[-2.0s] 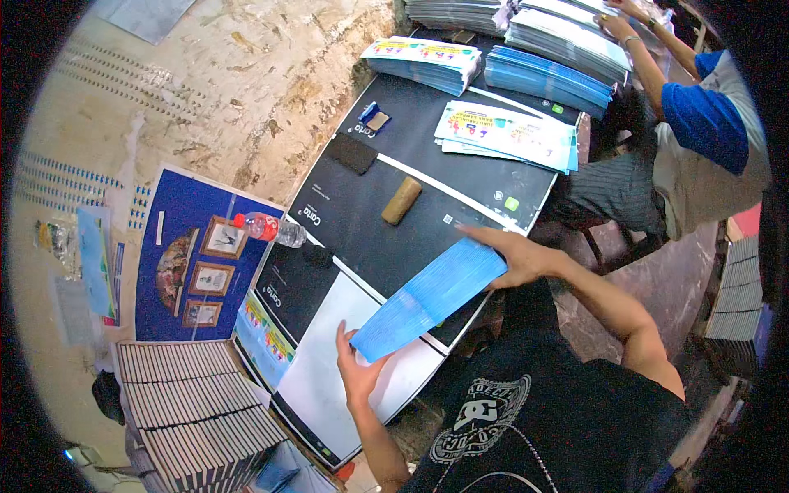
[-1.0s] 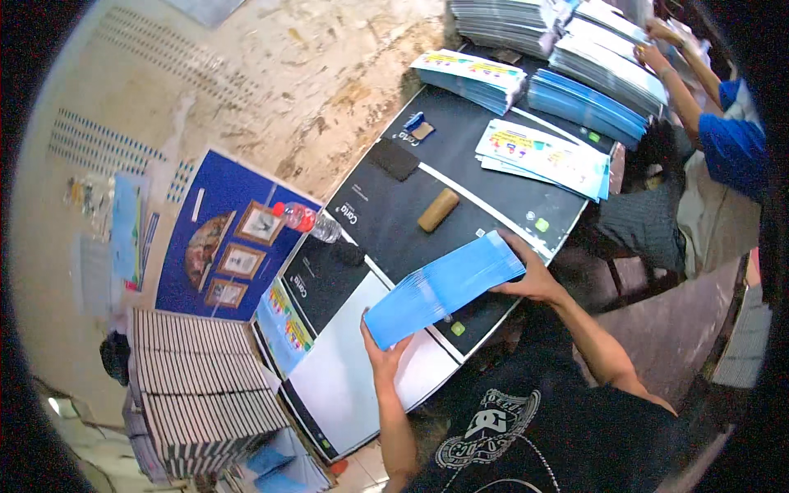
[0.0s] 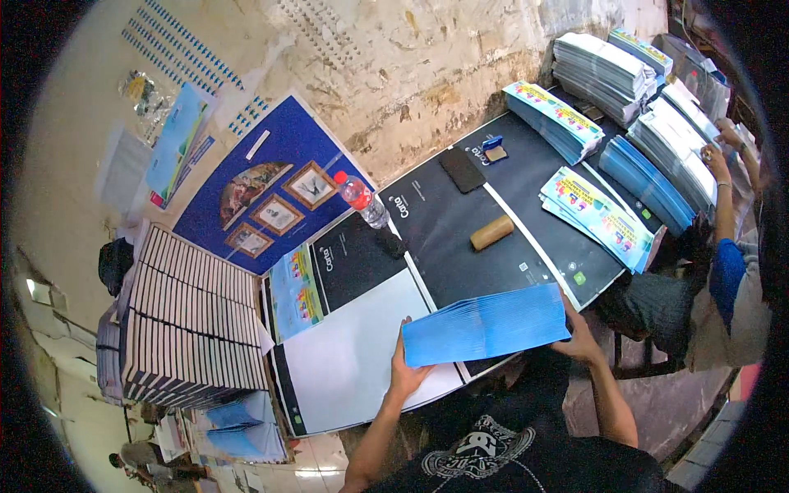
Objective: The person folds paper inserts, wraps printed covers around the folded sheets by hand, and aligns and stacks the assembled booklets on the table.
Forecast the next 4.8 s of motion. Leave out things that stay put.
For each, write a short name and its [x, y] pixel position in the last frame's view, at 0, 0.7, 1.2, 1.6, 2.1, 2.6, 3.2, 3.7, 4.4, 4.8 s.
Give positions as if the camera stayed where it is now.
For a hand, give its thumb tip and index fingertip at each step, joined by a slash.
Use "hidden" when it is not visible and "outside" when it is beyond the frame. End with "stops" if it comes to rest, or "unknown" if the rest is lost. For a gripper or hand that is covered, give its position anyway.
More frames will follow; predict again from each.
stack of blue booklets with printed covers: [485, 325] [476, 313] [470, 315] [473, 321] [478, 325] [469, 330] [472, 324] stops
left hand: [443, 363]/[403, 321] [438, 354]/[399, 323] [432, 354]/[393, 321] [436, 376]/[398, 297] [453, 346]/[445, 311] [453, 348]/[446, 315] [462, 343]/[463, 321] [476, 340]/[465, 303] [486, 335]/[473, 303] [487, 335]/[476, 311]
right hand: [548, 345]/[558, 288] [536, 334]/[554, 284] [531, 329]/[533, 285] [536, 332]/[534, 301] [534, 342]/[539, 294] [484, 365]/[470, 295] [482, 341]/[479, 311] [494, 340]/[490, 287] [524, 332]/[517, 279] [530, 323]/[523, 298]

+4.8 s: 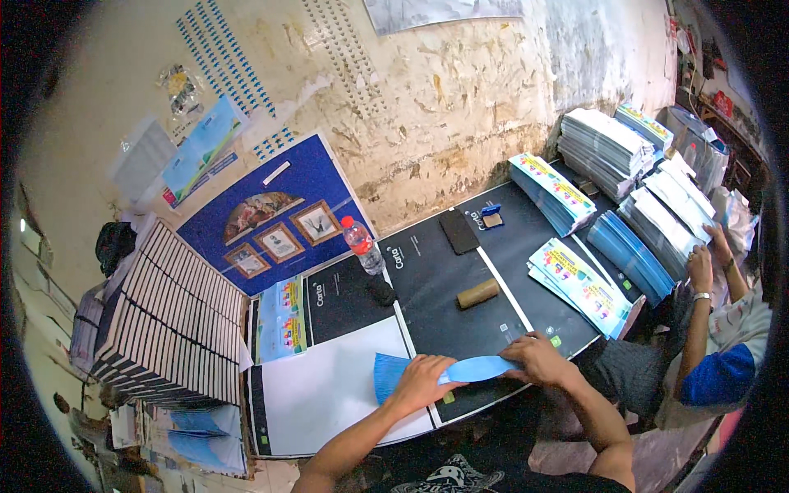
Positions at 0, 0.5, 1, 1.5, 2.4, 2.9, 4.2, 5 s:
stack of blue booklets with printed covers: [450, 372] [454, 362] [449, 366] [447, 369] [450, 367] [451, 397] [456, 372] [450, 383]
left hand: [463, 385]/[455, 362] [463, 375]/[457, 347] [461, 379]/[451, 352] [436, 382]/[424, 369] [412, 381]/[411, 365] [403, 386]/[405, 377] [467, 338]/[458, 316] [449, 363]/[444, 329]
right hand: [504, 378]/[501, 356] [502, 380]/[500, 332] [477, 381]/[480, 347] [493, 376]/[490, 361] [503, 369]/[499, 356] [478, 391]/[490, 382] [476, 353]/[486, 318] [492, 345]/[492, 329]

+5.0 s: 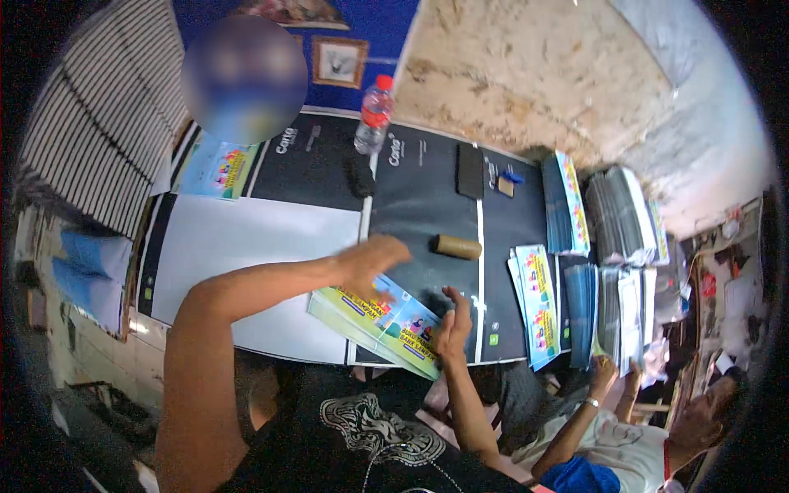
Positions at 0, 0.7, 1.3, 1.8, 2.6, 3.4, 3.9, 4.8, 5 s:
stack of blue booklets with printed covers: [383, 322] [389, 328] [394, 366] [416, 321] [409, 332] [407, 338] [403, 325] [389, 323] [386, 316]
left hand: [392, 300]/[405, 260] [378, 338]/[375, 294] [380, 377]/[372, 338] [387, 334]/[402, 297] [353, 342]/[370, 299] [328, 334]/[314, 281] [331, 331]/[311, 273] [317, 330]/[297, 277] [316, 327]/[299, 280]
right hand: [450, 312]/[450, 290] [381, 401]/[395, 399] [384, 385]/[381, 371] [455, 376]/[488, 359] [444, 364]/[465, 318] [465, 378]/[486, 336] [447, 363]/[485, 331] [434, 367]/[474, 332] [432, 360]/[473, 328]

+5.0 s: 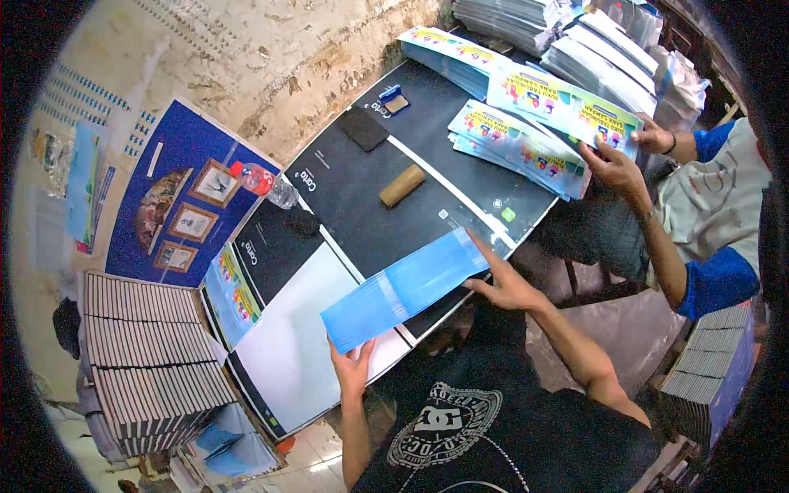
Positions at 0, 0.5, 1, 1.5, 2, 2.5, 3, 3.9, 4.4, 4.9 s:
stack of blue booklets with printed covers: [403, 290] [393, 282] [386, 277] [388, 275] [389, 278] [394, 285] [401, 283] [399, 286] [400, 286] [416, 288]
left hand: [373, 342]/[336, 322] [361, 332]/[326, 316] [355, 331]/[327, 316] [356, 330]/[327, 314] [358, 331]/[325, 314] [352, 339]/[316, 295] [411, 313]/[394, 246] [390, 309]/[366, 281] [361, 329]/[340, 298] [373, 339]/[330, 313]
right hand: [466, 288]/[471, 232] [457, 275]/[463, 223] [446, 274]/[461, 220] [443, 272]/[464, 221] [446, 278]/[463, 225] [450, 282]/[452, 238] [455, 282]/[450, 244] [445, 303]/[411, 203] [463, 285]/[434, 240] [475, 288]/[480, 230]

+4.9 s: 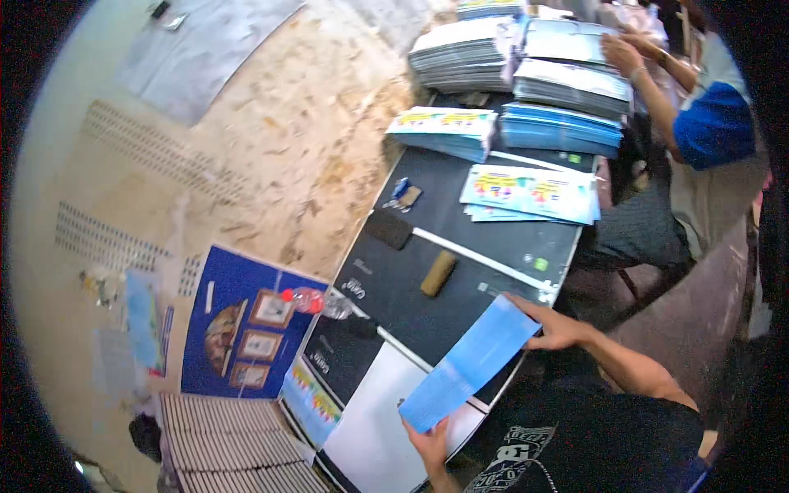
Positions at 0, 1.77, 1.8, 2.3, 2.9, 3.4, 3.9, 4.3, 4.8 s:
stack of blue booklets with printed covers: [469, 362] [454, 349] [457, 350] [458, 354] [474, 368] [483, 366] stops
left hand: [443, 417]/[399, 404] [432, 389]/[400, 386] [433, 388]/[401, 385] [442, 393]/[418, 390] [419, 391]/[393, 396] [473, 310]/[459, 304] [477, 314]/[462, 307] [475, 315]/[460, 305] [453, 335]/[436, 320]
right hand: [521, 346]/[509, 293] [508, 327]/[498, 279] [509, 328]/[498, 281] [505, 325]/[495, 297] [499, 333]/[507, 319] [513, 330]/[526, 316] [514, 319]/[526, 317] [508, 322]/[527, 321] [508, 325]/[525, 325]

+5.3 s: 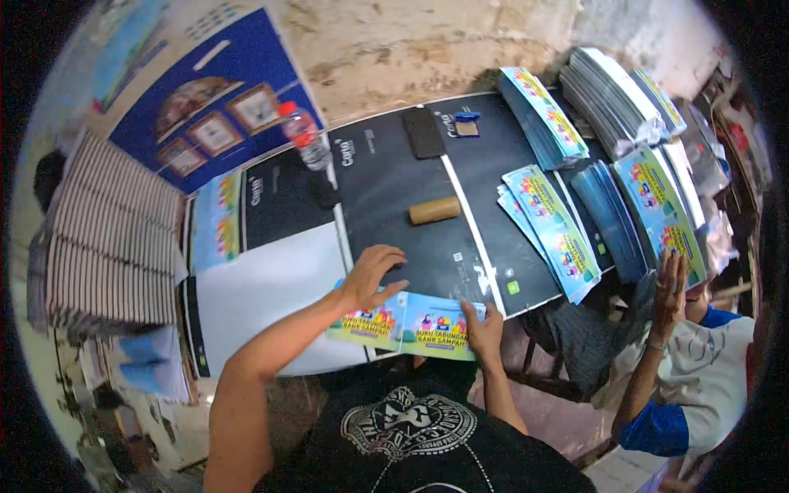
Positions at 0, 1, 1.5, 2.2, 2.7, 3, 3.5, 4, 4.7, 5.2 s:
stack of blue booklets with printed covers: [404, 323] [397, 294] [401, 301] [405, 294] [405, 298] [413, 297] [407, 294] [397, 285] [411, 288] [402, 290]
left hand: [402, 274]/[398, 253] [393, 310]/[385, 278] [336, 320]/[316, 280] [334, 322]/[311, 284] [335, 324]/[312, 274] [369, 325]/[370, 277] [391, 308]/[387, 281] [381, 299]/[365, 281] [386, 300]/[376, 281] [373, 314]/[358, 291]
right hand: [464, 303]/[470, 312] [411, 327]/[412, 263] [461, 318]/[477, 270] [467, 319]/[491, 273] [456, 322]/[489, 278] [456, 320]/[487, 275] [455, 318]/[486, 276] [446, 306]/[475, 266] [443, 330]/[490, 265] [451, 312]/[457, 268]

